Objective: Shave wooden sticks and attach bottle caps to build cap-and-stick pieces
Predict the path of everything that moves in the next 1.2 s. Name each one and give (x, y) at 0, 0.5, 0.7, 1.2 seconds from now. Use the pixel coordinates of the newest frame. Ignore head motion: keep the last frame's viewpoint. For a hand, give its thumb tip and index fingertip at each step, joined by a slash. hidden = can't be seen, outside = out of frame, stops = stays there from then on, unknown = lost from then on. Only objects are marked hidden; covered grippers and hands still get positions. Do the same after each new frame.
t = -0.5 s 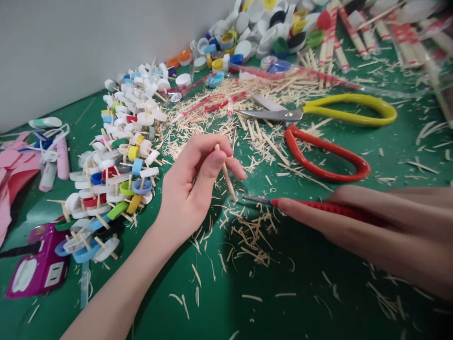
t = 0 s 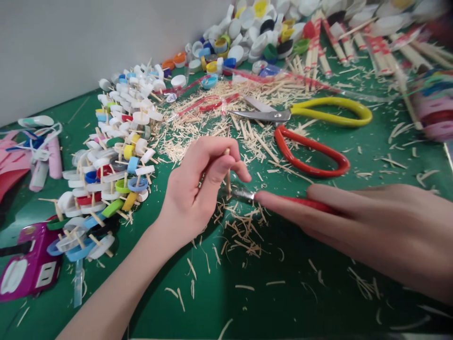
short wooden stick: (228, 175) (219, 167) (221, 166) (233, 167)
red craft knife: (294, 202) (290, 197) (288, 195) (297, 198)
left hand: (232, 155)/(243, 163) (216, 143)/(228, 151) (221, 143)/(227, 150) (225, 145)/(237, 150)

